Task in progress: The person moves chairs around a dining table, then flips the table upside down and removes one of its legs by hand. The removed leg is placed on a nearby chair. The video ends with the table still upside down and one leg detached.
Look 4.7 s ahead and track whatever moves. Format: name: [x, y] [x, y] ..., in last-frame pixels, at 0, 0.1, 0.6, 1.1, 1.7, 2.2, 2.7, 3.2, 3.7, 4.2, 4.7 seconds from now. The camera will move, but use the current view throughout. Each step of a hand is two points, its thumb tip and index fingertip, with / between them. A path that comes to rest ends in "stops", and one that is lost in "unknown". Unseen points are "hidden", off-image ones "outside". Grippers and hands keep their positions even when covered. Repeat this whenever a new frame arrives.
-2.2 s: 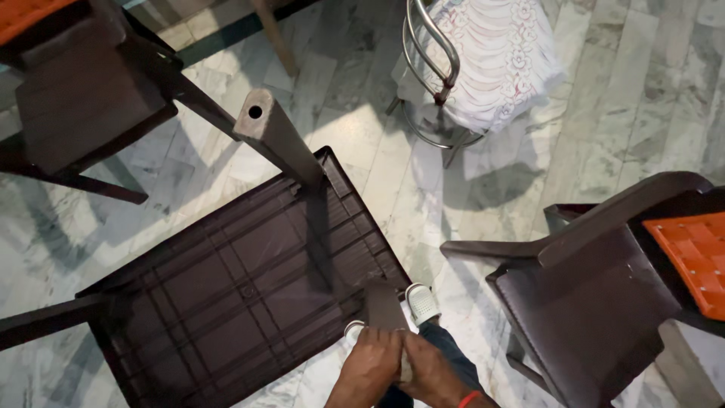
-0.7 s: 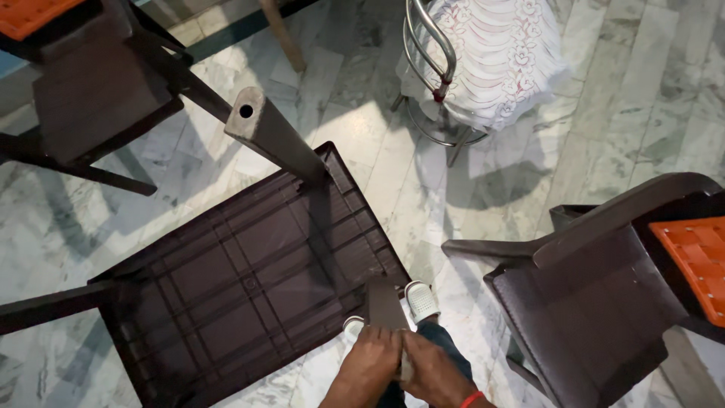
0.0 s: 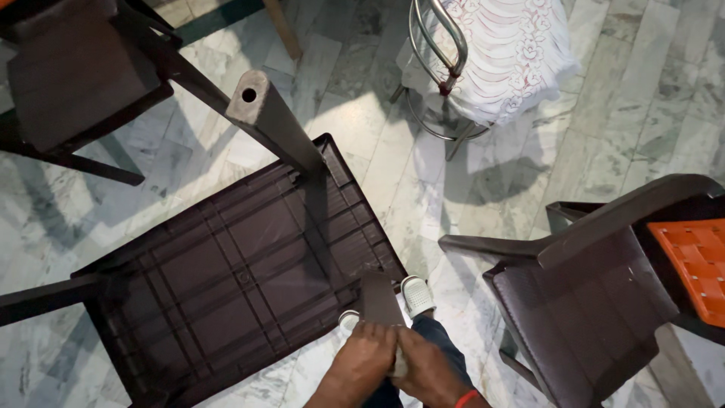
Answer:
dark brown plastic table leg: [381, 309] [383, 310] [378, 309] [382, 314] [346, 336] [375, 354] outside outside outside outside outside
left hand: [387, 356]/[389, 328] [390, 356]/[392, 331] [379, 357]/[382, 328] [399, 358]/[398, 334] [333, 369]/[339, 345] [370, 387]/[370, 366] outside/[358, 395] outside/[364, 396] outside outside outside
right hand: [390, 378]/[395, 327] [394, 380]/[398, 330] [385, 378]/[389, 326] [403, 373]/[403, 333] [340, 385]/[344, 348] outside/[383, 368] outside/[387, 399] outside outside outside outside

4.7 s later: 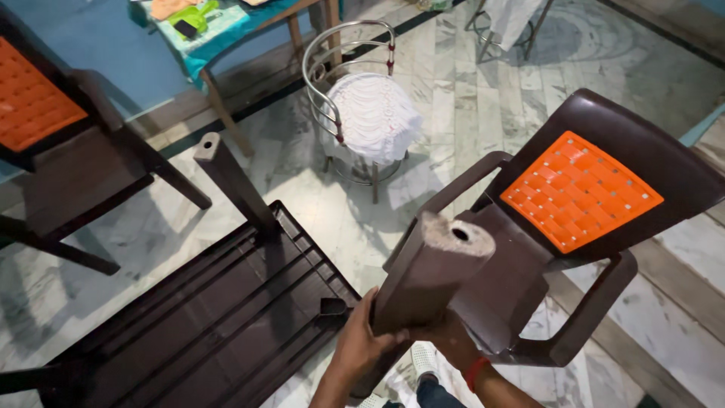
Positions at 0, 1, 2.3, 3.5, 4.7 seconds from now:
dark brown plastic table leg: [410, 297] [444, 292] [454, 270] [443, 269] [443, 269]
left hand: [400, 337]/[374, 287] [417, 340]/[412, 291] [441, 287]/[451, 252] [415, 309]/[411, 283] outside
right hand: [411, 334]/[407, 313] [482, 272]/[471, 275] [454, 290]/[456, 255] [433, 292]/[433, 258] outside

